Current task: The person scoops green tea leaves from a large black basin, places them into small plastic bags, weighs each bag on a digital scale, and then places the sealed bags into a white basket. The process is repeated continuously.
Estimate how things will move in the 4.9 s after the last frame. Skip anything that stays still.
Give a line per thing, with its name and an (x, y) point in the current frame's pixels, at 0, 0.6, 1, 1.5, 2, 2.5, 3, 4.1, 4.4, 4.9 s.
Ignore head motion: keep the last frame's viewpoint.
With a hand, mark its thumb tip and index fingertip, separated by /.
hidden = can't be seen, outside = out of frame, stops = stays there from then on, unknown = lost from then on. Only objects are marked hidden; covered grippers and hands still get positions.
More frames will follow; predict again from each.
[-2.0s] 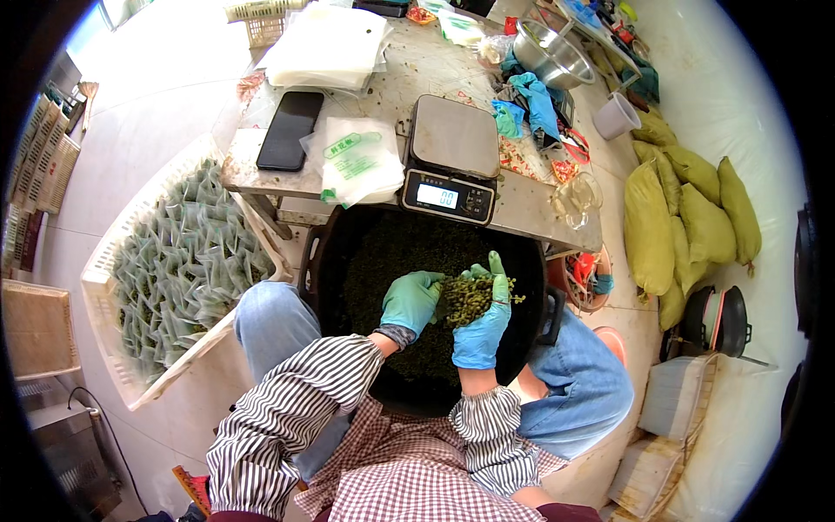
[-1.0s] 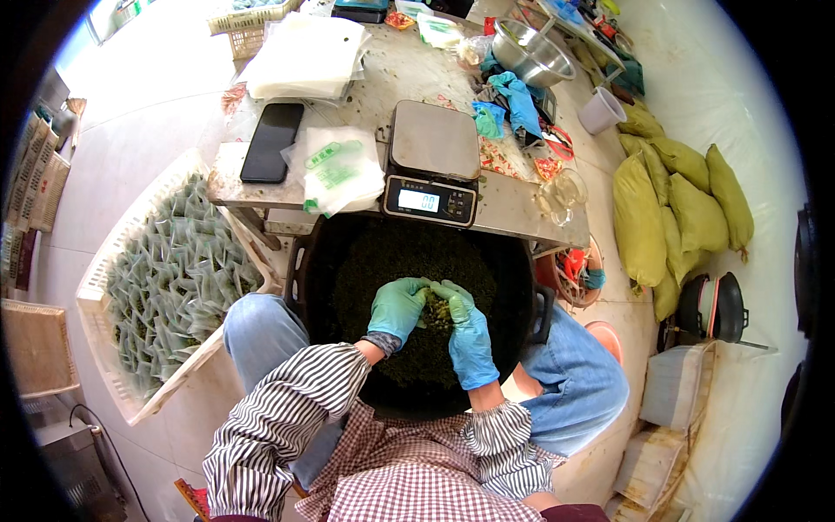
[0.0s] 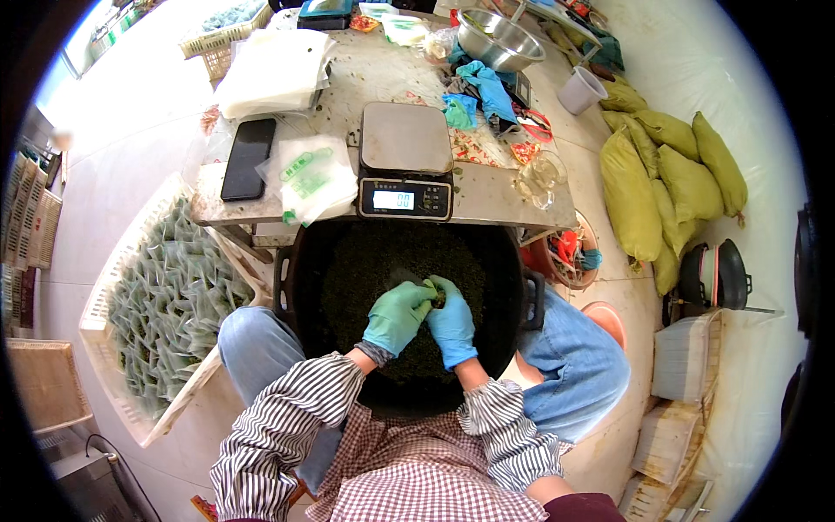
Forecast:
small clear plastic bag: (411, 283) (424, 301) (420, 296) (431, 307) (447, 214) (409, 141) stops
left hand: (426, 294)/(433, 282) (409, 282)/(415, 279) (408, 281)/(413, 277) (422, 288)/(426, 284) (442, 195)/(448, 182) (434, 307)/(430, 279) (431, 317)/(429, 315) (410, 212)/(424, 175) (411, 198)/(430, 165) (402, 180)/(414, 166)
right hand: (421, 300)/(434, 276) (441, 328)/(449, 283) (462, 321)/(456, 298) (443, 310)/(440, 293) (460, 334)/(451, 326) (451, 332)/(443, 326) (423, 333)/(428, 326) (437, 163)/(451, 150) (441, 170)/(451, 158) (423, 171)/(433, 165)

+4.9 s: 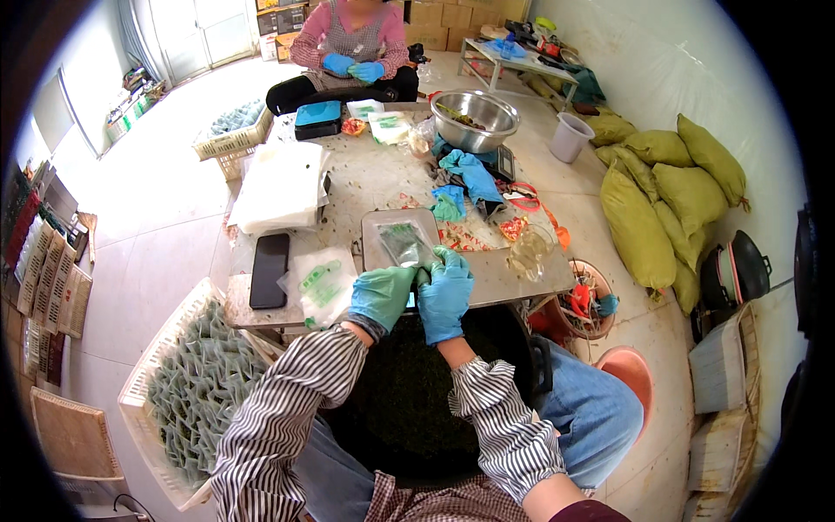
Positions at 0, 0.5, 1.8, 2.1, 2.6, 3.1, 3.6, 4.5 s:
small clear plastic bag: (406, 244) (406, 246) (417, 383) (420, 399) (389, 409) (137, 423) (176, 432) hidden
left hand: (405, 279)/(414, 264) (427, 344)/(422, 316) (434, 412)/(430, 365) (437, 424)/(431, 373) (392, 433)/(394, 382) (126, 419)/(132, 419) (174, 430)/(176, 428) (344, 314)/(333, 295)
right hand: (422, 267)/(430, 261) (438, 370)/(442, 349) (449, 402)/(427, 387) (437, 432)/(418, 410) (405, 400)/(402, 392) (356, 392)/(337, 388) (424, 423)/(412, 419) (416, 453)/(411, 446)

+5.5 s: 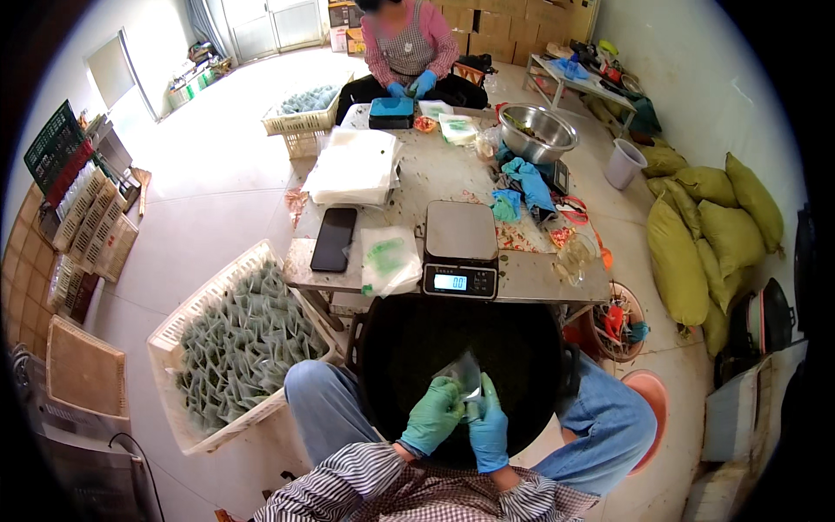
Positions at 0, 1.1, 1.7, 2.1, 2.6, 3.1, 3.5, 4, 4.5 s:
small clear plastic bag: (461, 380) (397, 331) (431, 347) (458, 365) (461, 364) (462, 368) (469, 377) (466, 371) (461, 372)
handful of green tea leaves: hidden hidden (467, 365) (500, 363) (486, 360) (469, 359) (471, 373) hidden hidden
left hand: (461, 406)/(462, 396) (394, 328)/(398, 320) (423, 341)/(430, 334) (454, 356)/(458, 351) (461, 351)/(463, 350) (460, 351)/(464, 348) (464, 360)/(467, 353) (468, 361)/(474, 361) (457, 359)/(462, 352)
right hand: (463, 399)/(493, 370) (447, 390)/(445, 368) (463, 370)/(465, 349) (524, 349)/(509, 335) (506, 343)/(504, 324) (471, 356)/(479, 333) (474, 366)/(473, 353) (476, 393)/(468, 365) (497, 390)/(484, 379)

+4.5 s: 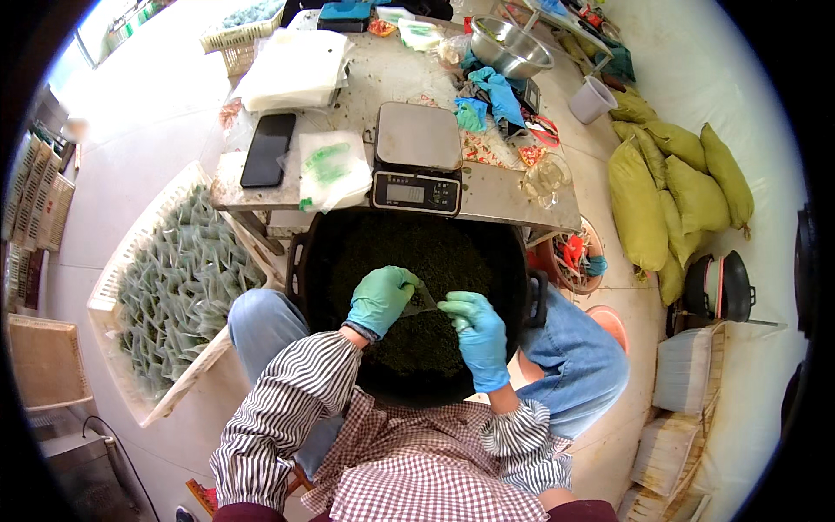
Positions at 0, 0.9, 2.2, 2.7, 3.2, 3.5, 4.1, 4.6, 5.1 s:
small clear plastic bag: (419, 300) (429, 146) stops
left hand: (412, 284)/(418, 275) (422, 313)/(427, 292) (415, 268)/(420, 252) (418, 264)/(424, 233) (426, 213)/(445, 168) (417, 187)/(440, 154) (438, 286)/(443, 262) (429, 299)/(430, 284) (425, 280)/(423, 264)
right hand: (458, 320)/(444, 307) (412, 341)/(416, 339) (444, 196)/(458, 185) (447, 183)/(457, 169) (452, 171)/(464, 156) (447, 174)/(457, 165) (446, 261)/(445, 259) (431, 281)/(432, 280) (444, 180)/(456, 166)

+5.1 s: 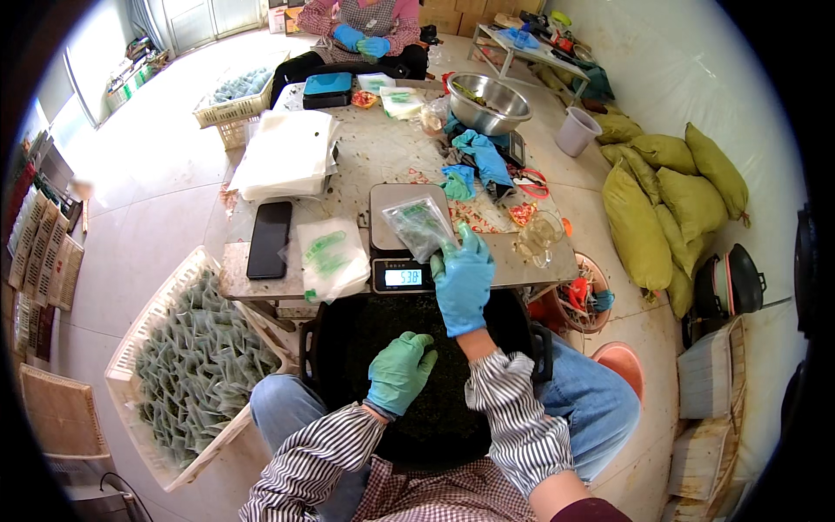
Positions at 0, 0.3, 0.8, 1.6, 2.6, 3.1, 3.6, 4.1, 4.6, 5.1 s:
small clear plastic bag: (420, 227) (421, 229) (421, 228) (419, 223) (419, 221) (422, 221) (425, 226) (425, 226) (421, 268) (451, 371)
left hand: (431, 354)/(428, 340) (433, 356)/(433, 340) (438, 307)/(445, 264) (435, 253)/(439, 246) (434, 251)/(434, 250) (434, 253)/(432, 253) (449, 374)/(441, 367) (446, 361)/(444, 355) (410, 326)/(384, 284) (466, 396)/(465, 344)
right hand: (439, 257)/(448, 242) (448, 265)/(456, 255) (455, 271)/(452, 266) (436, 255)/(438, 260) (442, 248)/(446, 265) (452, 275)/(448, 289) (455, 370)/(453, 351) (452, 340)/(450, 325) (438, 283)/(436, 275) (460, 391)/(445, 367)

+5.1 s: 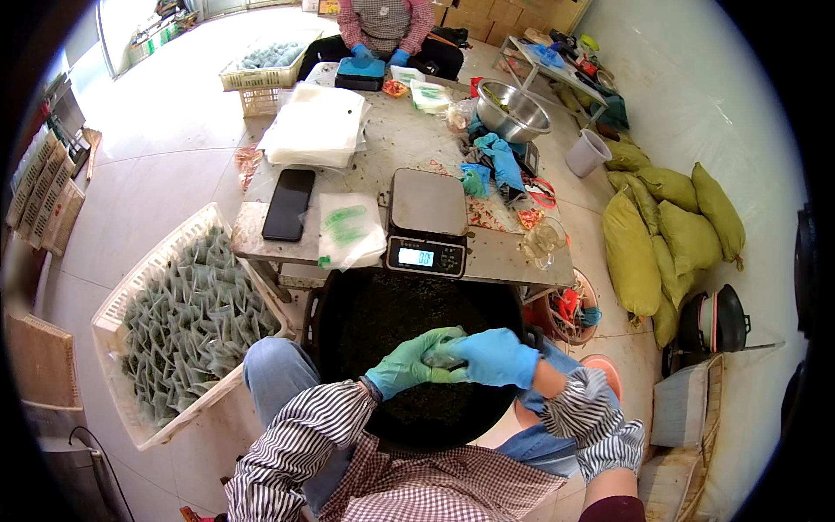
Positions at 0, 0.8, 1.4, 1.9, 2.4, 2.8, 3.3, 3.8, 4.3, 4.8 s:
small clear plastic bag: (442, 355) (154, 287) (127, 349) (132, 337) hidden hidden hidden hidden hidden hidden
small clear plastic bag: hidden hidden hidden hidden (337, 227) (350, 233) (353, 343) (381, 371) (391, 371) (351, 308)
left hand: (454, 381)/(458, 331) (152, 297)/(150, 288) (124, 341)/(127, 337) (130, 330)/(118, 321) (338, 261)/(329, 243) (351, 266)/(346, 263) (374, 370)/(362, 376) (392, 395)/(387, 390) (379, 392)/(386, 379) (347, 297)/(350, 288)
right hand: (449, 375)/(438, 350) (319, 316)/(292, 298) (396, 360)/(383, 351) (375, 386)/(359, 375) (390, 403)/(389, 385) (407, 393)/(402, 374) (415, 349)/(409, 329) (400, 384)/(399, 372) (397, 375)/(409, 352) (417, 316)/(420, 297)

